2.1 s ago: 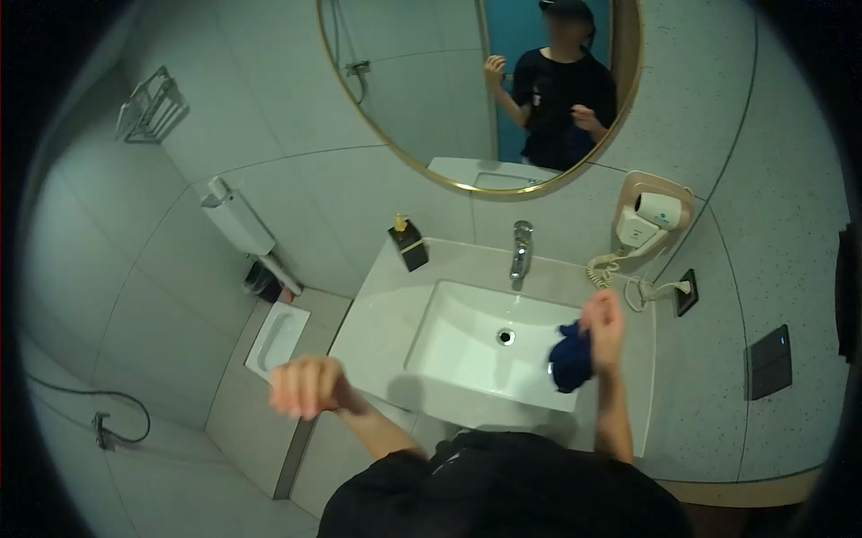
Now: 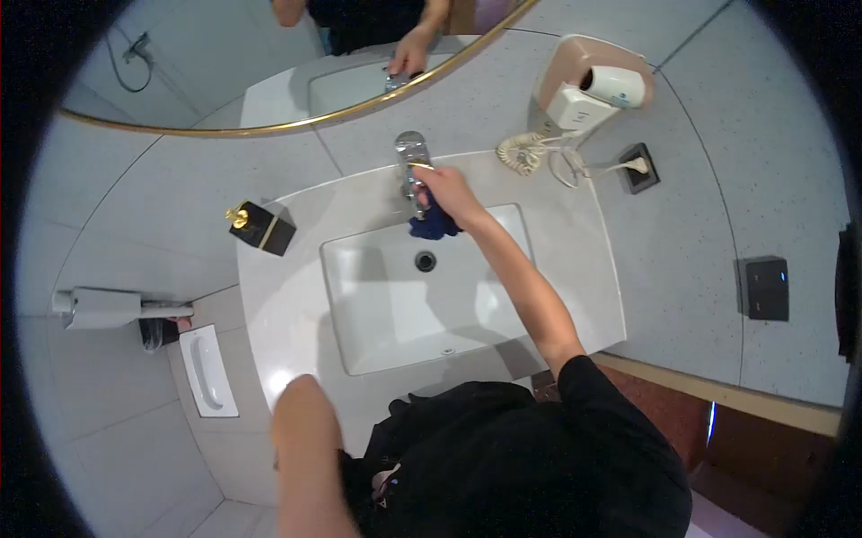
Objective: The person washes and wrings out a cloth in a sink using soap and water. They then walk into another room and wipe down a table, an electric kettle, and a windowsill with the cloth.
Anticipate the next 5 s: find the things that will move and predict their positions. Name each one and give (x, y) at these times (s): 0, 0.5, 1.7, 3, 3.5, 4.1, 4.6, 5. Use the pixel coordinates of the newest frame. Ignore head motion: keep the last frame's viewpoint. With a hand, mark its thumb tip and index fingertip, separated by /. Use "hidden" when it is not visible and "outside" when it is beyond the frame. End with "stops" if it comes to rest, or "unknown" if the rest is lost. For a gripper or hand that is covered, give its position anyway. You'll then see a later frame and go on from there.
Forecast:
dark blue cloth: hidden (433, 230) (415, 256) (436, 257) (422, 240) (424, 243) (428, 245) (438, 248)

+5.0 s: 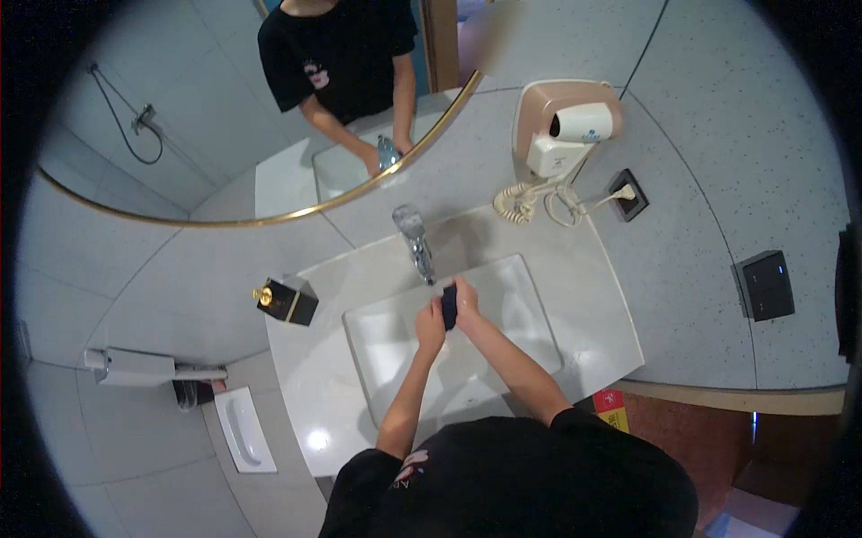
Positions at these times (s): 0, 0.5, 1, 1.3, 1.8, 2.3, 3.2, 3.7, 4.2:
dark blue cloth: (448, 307) (438, 299) (425, 308) (432, 316) (429, 322) (441, 328) (470, 371) (455, 355) (438, 308)
left hand: (435, 298)/(440, 305) (425, 303)/(443, 309) (429, 310)/(429, 322) (433, 316)/(437, 332) (417, 324)/(411, 347) (431, 317)/(427, 292) (452, 384)/(452, 378) (447, 363)/(447, 346) (431, 316)/(427, 295)
right hand: (450, 280)/(446, 286) (426, 291)/(434, 296) (441, 306)/(438, 308) (440, 317)/(444, 309) (450, 303)/(454, 304) (434, 301)/(434, 304) (485, 378)/(487, 366) (456, 343)/(461, 335) (444, 317)/(445, 295)

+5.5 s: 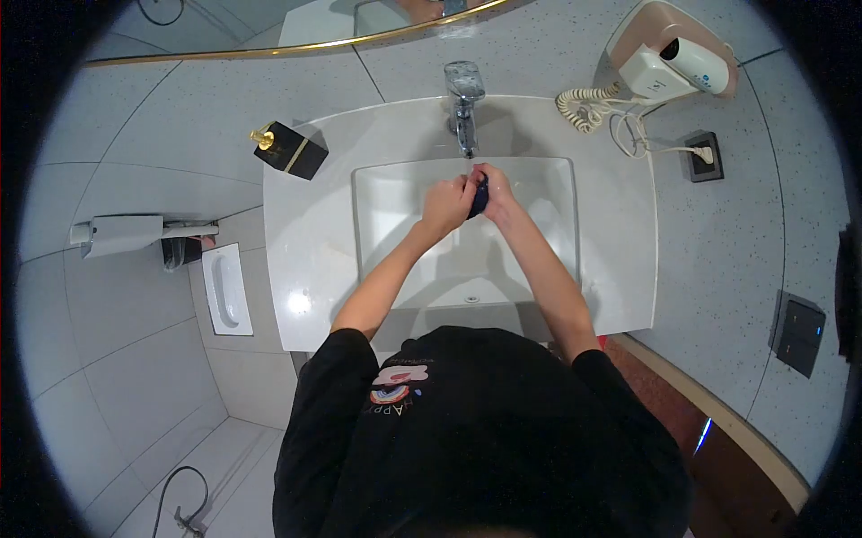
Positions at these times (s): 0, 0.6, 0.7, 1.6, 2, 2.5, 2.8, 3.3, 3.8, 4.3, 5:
dark blue cloth: (480, 198) (477, 208) (474, 226) (485, 194) (468, 196) (464, 192) (482, 185) (493, 201) (479, 193) (483, 182) (463, 193)
left hand: (472, 179)/(469, 186) (437, 197)/(435, 190) (435, 219)/(434, 202) (481, 193)/(481, 176) (447, 187)/(467, 186) (439, 173)/(469, 180) (473, 162)/(477, 176) (491, 186)/(480, 179) (482, 211)/(468, 178) (445, 173)/(441, 169) (457, 174)/(464, 167)
right hand: (477, 163)/(480, 174) (510, 202)/(502, 190) (508, 204)/(501, 192) (480, 197)/(492, 172) (461, 205)/(478, 178) (455, 186)/(466, 168) (480, 158)/(479, 165) (486, 164)/(483, 172) (472, 173)/(474, 166) (495, 159)/(504, 164) (496, 116)/(496, 84)

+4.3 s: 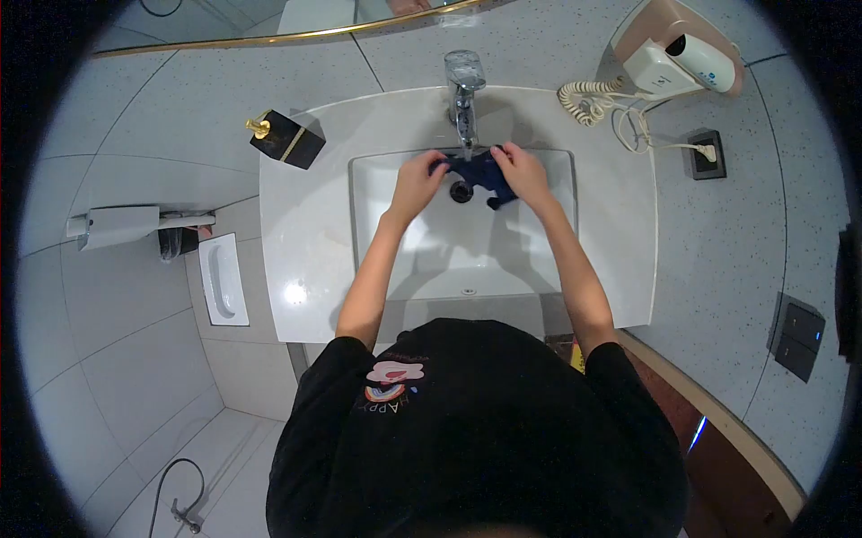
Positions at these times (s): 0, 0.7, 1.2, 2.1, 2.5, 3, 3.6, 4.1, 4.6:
dark blue cloth: (482, 174) (461, 184) (459, 184) (456, 235) (464, 196) (463, 185) (477, 168) (484, 174) (478, 188)
left hand: (443, 163)/(440, 159) (456, 165)/(462, 158) (449, 174)/(456, 163) (421, 187)/(441, 182) (460, 193)/(470, 193) (462, 185)/(468, 170) (483, 145)/(474, 164) (490, 161)/(490, 153) (507, 153)/(500, 168)
right hand: (495, 151)/(504, 156) (497, 107)/(497, 74) (474, 149)/(486, 100) (486, 257)/(482, 244) (459, 220)/(466, 193) (458, 234)/(469, 205) (454, 213)/(459, 207) (463, 218)/(470, 204) (447, 215)/(450, 205)

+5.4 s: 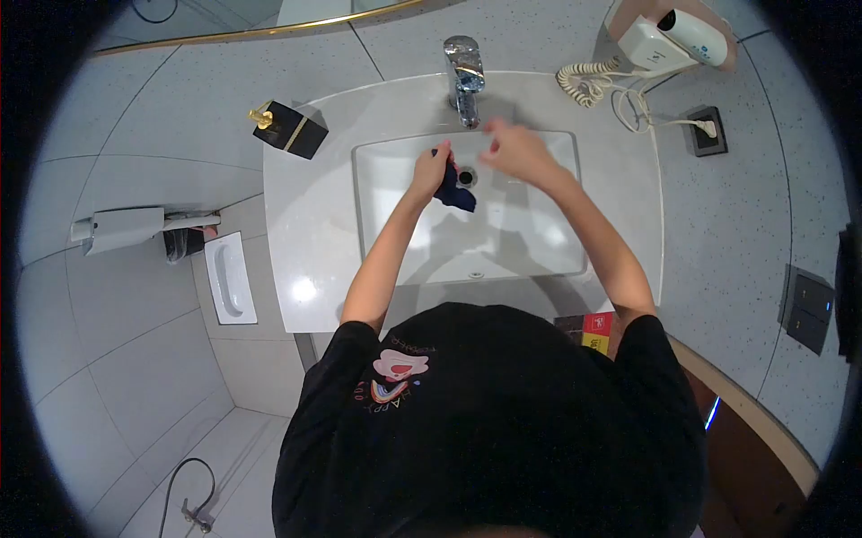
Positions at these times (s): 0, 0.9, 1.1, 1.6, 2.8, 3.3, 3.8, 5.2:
dark blue cloth: (451, 187) (469, 164) (485, 186) (490, 190) hidden (481, 228) stops
left hand: (448, 141)/(454, 161) (447, 131)/(465, 132) (468, 164)/(461, 163) (411, 238)/(404, 206) unknown
right hand: (479, 164)/(485, 133) (476, 168)/(485, 144) (480, 192)/(488, 169) (494, 197)/(500, 178) unknown

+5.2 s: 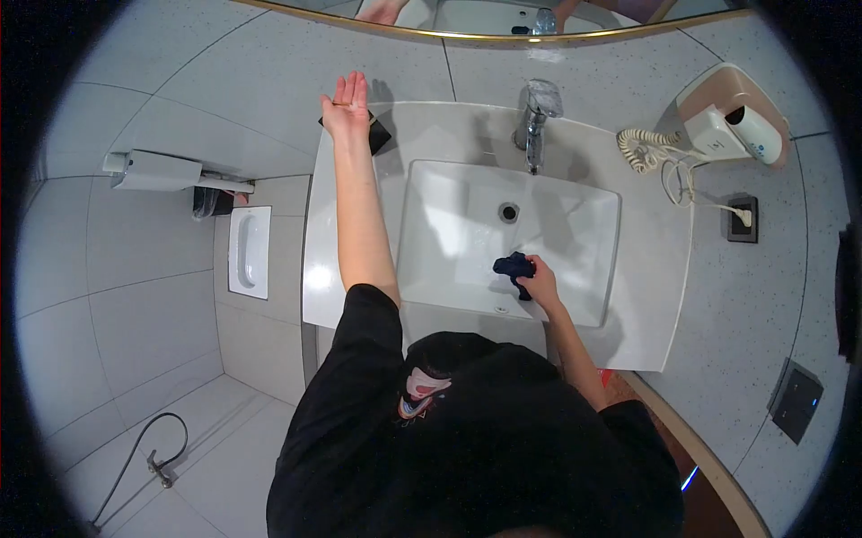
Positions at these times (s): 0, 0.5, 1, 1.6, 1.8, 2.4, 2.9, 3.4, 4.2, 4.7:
dark blue cloth: (516, 270) (512, 273) (519, 276) (522, 276) (547, 247) (532, 197) (541, 196) (526, 208) (525, 228) (518, 219)
left hand: (314, 99)/(341, 80) (316, 99)/(342, 82) (403, 139)/(399, 96) (455, 173)/(472, 126) (479, 177)/(512, 151) (492, 176)/(531, 161) (511, 197)/(528, 205) (514, 182)/(520, 195) (513, 197)/(516, 204) (507, 200)/(518, 208)
right hand: (519, 282)/(526, 260) (517, 283)/(523, 264) (523, 286)/(530, 266) (523, 278)/(535, 258) (548, 241)/(572, 216) (529, 185)/(536, 170) (564, 179)/(560, 152) (521, 193)/(532, 186) (531, 190)/(537, 190) (516, 219)/(526, 219)

